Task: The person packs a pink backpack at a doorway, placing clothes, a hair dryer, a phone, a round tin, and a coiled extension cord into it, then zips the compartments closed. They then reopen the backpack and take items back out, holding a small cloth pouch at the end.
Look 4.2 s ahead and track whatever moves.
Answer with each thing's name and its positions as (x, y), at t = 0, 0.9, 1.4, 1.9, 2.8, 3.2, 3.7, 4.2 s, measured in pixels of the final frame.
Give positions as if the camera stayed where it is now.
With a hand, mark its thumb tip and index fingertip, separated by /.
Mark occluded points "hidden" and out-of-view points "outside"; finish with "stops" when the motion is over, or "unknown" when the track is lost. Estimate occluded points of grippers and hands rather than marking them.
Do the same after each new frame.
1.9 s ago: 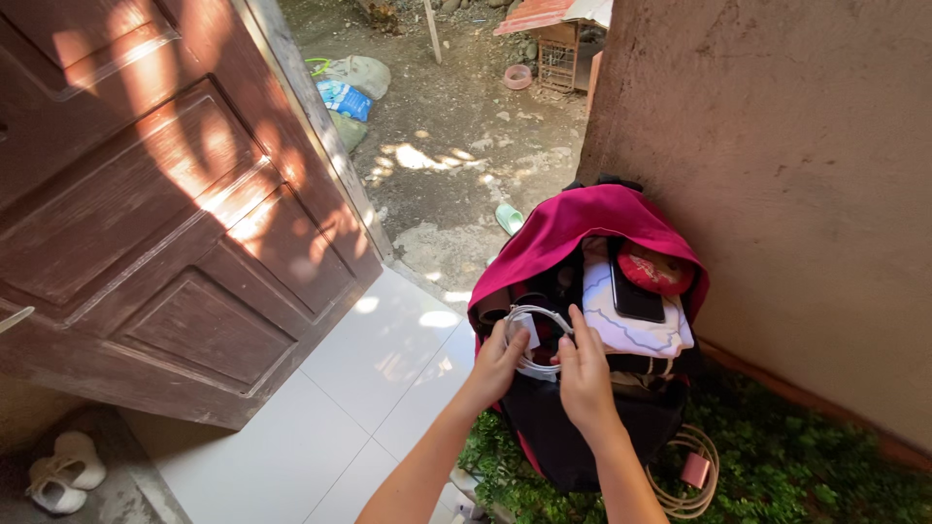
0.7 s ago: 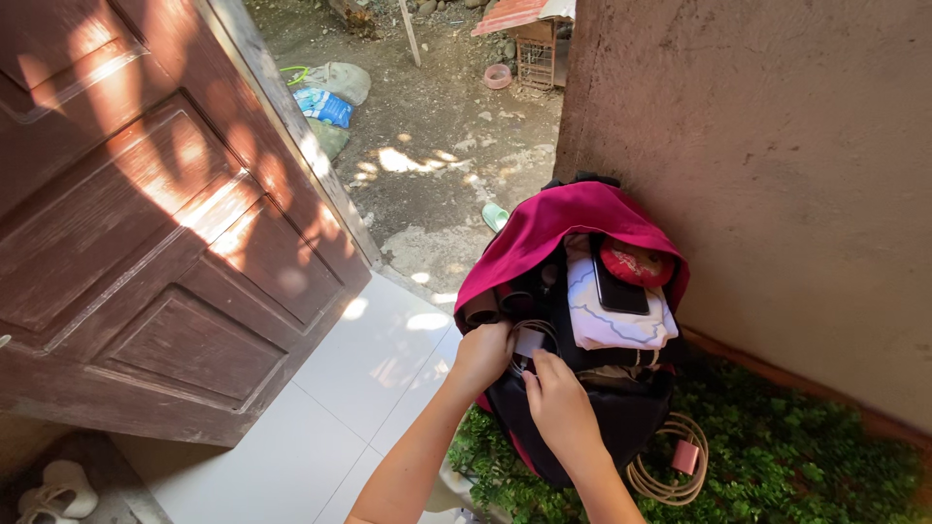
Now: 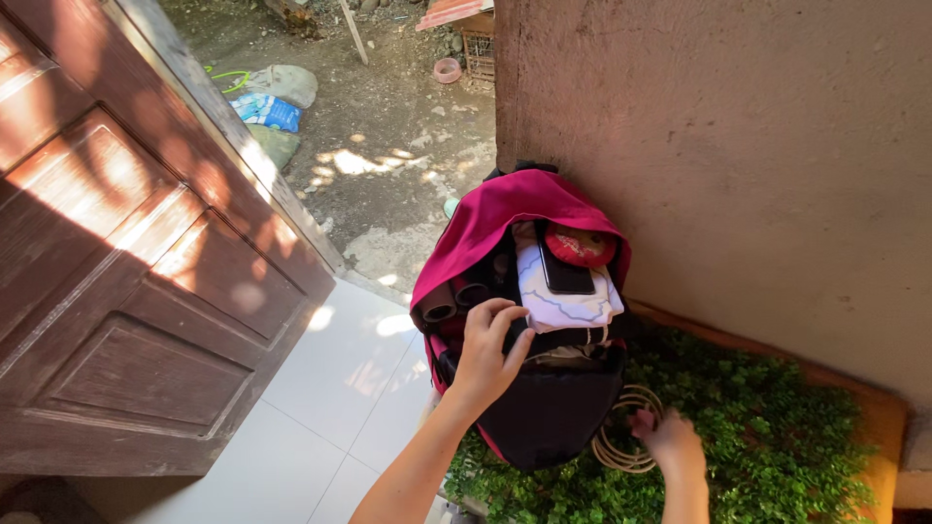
pink charger with coiled cable: (631, 428) (663, 413) (668, 392) (686, 424) (554, 408) (518, 370) (483, 329) (482, 332)
left hand: (530, 333)/(521, 310) (521, 340)/(513, 319) (593, 419)/(619, 437) (559, 398)/(567, 367) (491, 362)/(540, 372) (486, 345)/(475, 309) (455, 315)/(455, 303) (420, 323)/(425, 315)
right hand: (633, 419)/(669, 414) (661, 400)/(685, 380) (664, 391)/(699, 352) (690, 422)/(725, 380) (549, 393)/(561, 345) (511, 366)/(530, 312) (484, 324)/(486, 289) (484, 346)/(486, 320)

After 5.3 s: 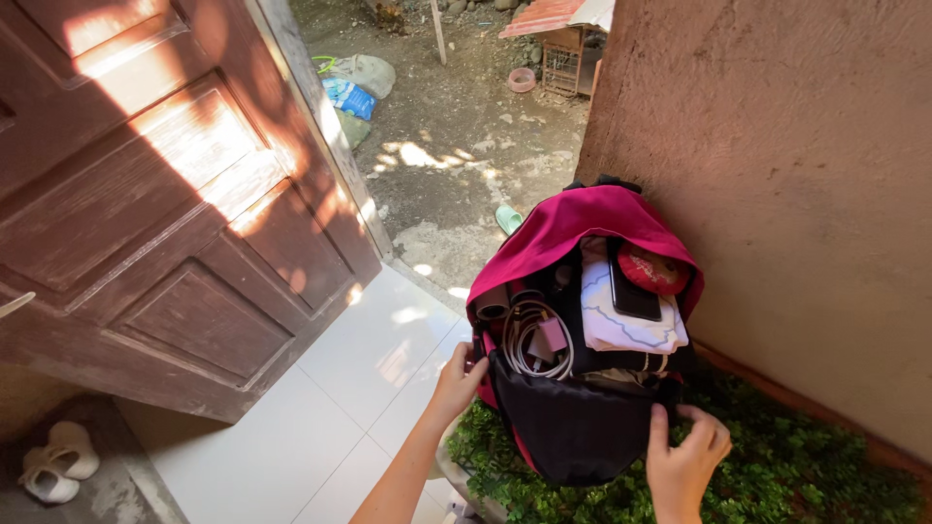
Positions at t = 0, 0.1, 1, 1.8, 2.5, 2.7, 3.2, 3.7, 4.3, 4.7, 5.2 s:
pink JanSport backpack: (582, 327) (582, 329) (583, 324) (584, 322) (587, 322) (587, 318) (596, 319) stops
left hand: (484, 362)/(480, 355) (490, 371)/(485, 365) (510, 385)/(518, 402) (480, 295)/(496, 292) (485, 333)/(481, 330) (485, 340)/(480, 334) (471, 328)/(476, 335) (462, 334)/(471, 339) (485, 334)/(480, 320) stops
right hand: (655, 413)/(681, 413) (656, 419)/(677, 422) (714, 429)/(706, 412) (693, 298)/(693, 283) (488, 361)/(482, 343) (465, 367)/(449, 351) (491, 342)/(490, 313) (478, 332)/(478, 325) (482, 329)/(481, 325) (486, 323)/(486, 321) (485, 333)/(484, 325)

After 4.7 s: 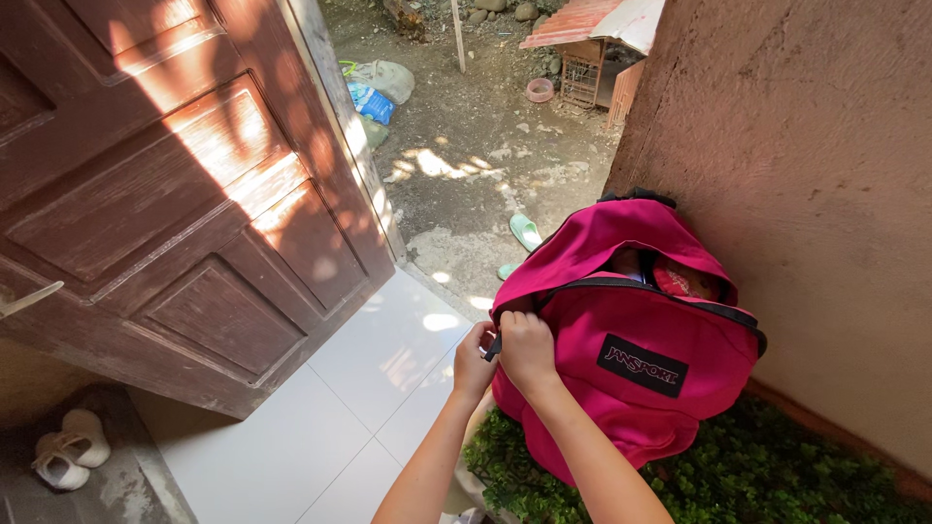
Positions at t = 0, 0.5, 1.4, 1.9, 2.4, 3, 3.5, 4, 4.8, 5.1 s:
pink JanSport backpack: (623, 335) (623, 335) (614, 339) (624, 340) (601, 341) (602, 344) (603, 347) (597, 345) (577, 341) (583, 341)
left hand: (499, 344)/(494, 331) (502, 349)/(495, 330) (497, 343)/(489, 326) (584, 288)/(581, 266) (550, 267)/(547, 252) (669, 302)/(676, 279) (680, 290)/(685, 285) (678, 281)/(693, 265) (661, 270)/(679, 256) (650, 268)/(649, 251)
right hand: (504, 333)/(505, 331) (502, 343)/(501, 335) (597, 277)/(607, 280) (592, 282)/(600, 283) (687, 281)/(701, 293) (718, 302)/(721, 315) (716, 300)/(715, 311) (720, 298)/(726, 319) (672, 373)/(676, 394) (697, 377)/(706, 382)

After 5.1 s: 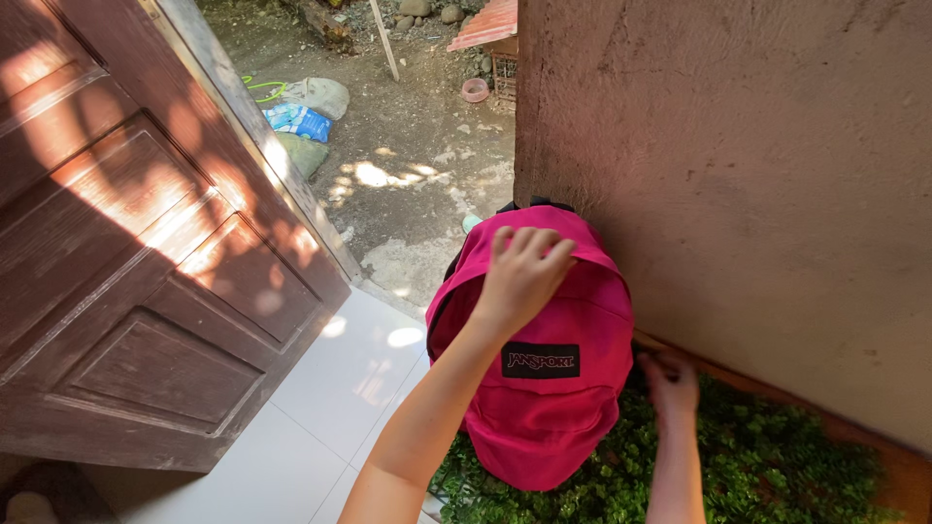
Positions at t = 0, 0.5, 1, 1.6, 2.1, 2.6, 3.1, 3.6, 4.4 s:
pink JanSport backpack: (530, 339) (535, 339) (537, 339) (559, 320) (566, 330) stops
left hand: (572, 261)/(568, 245) (470, 291)/(453, 279) (447, 282)/(452, 282) (452, 263)/(462, 265) (478, 265)/(480, 249) (512, 260)/(508, 246) (478, 278)/(463, 273) (488, 387)/(478, 376) (486, 384)/(476, 383)
right hand: (649, 356)/(659, 358) (624, 296)/(624, 280) (652, 289)/(649, 296) (698, 288)/(697, 297) (686, 300)/(691, 285) (691, 280)/(688, 283) (679, 327)/(694, 328) (615, 417)/(633, 422) (626, 414)/(634, 417)

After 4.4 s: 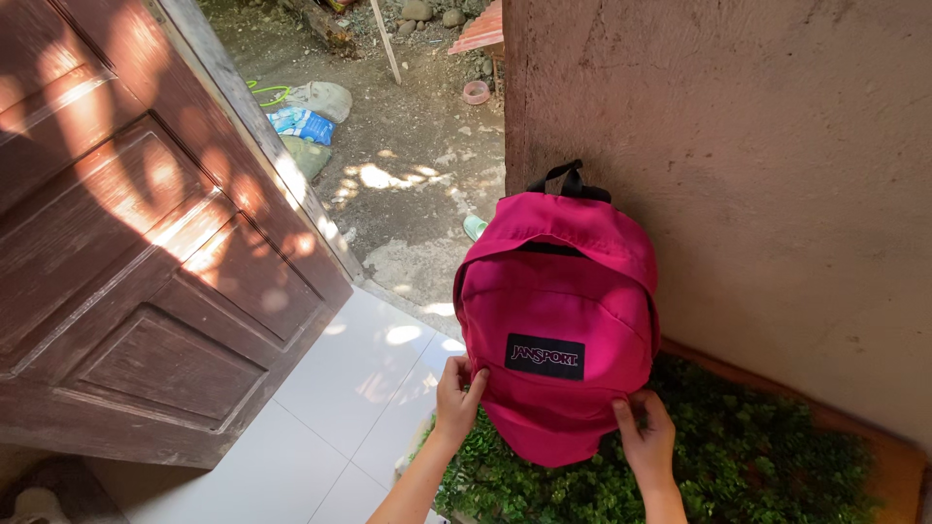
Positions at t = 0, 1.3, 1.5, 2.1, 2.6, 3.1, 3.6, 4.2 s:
pink JanSport backpack: (556, 322) (562, 323) (560, 322) (560, 319) (560, 319) (560, 319) (576, 323) (569, 325)
left hand: (484, 371)/(474, 371) (492, 409)/(503, 399) (495, 398)/(501, 398) (473, 386)/(475, 377) (606, 391)/(606, 380) (658, 386)/(667, 360) (685, 350)/(684, 335) (667, 345)/(669, 332)
right hand: (619, 399)/(626, 403) (603, 422)/(599, 413) (611, 431)/(605, 420) (626, 429)/(617, 422) (657, 364)/(654, 360) (668, 356)/(660, 368) (699, 331)/(689, 342) (687, 348)/(682, 323)

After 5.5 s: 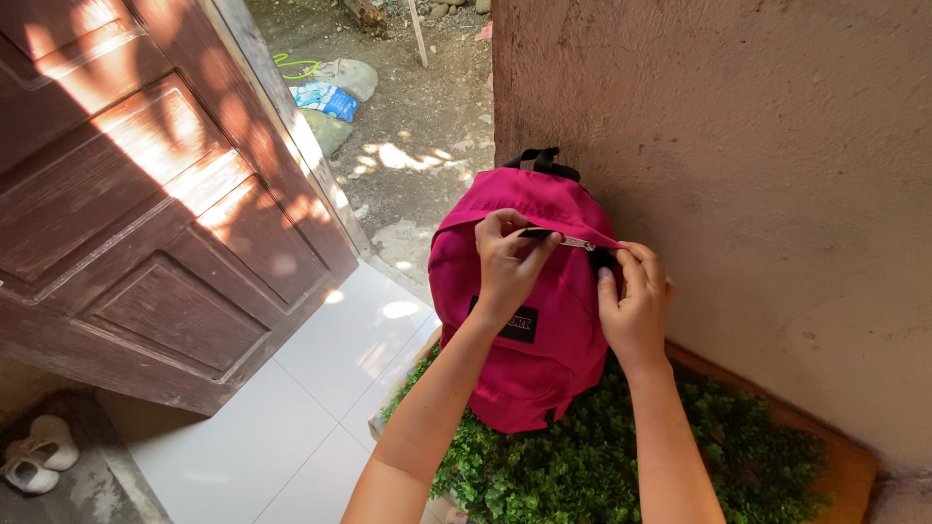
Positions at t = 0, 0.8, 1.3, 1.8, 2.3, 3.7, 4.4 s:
left hand: (555, 238)/(546, 235) (560, 249)/(547, 247) (610, 305)/(619, 296) (564, 240)/(554, 236) (464, 215)/(461, 217) (442, 287)/(445, 295) (430, 292)/(417, 288)
right hand: (605, 271)/(615, 250) (614, 266)/(594, 245) (637, 253)/(624, 223) (599, 266)/(600, 258) (608, 268)/(615, 276) (469, 291)/(479, 291) (458, 380)/(480, 365)

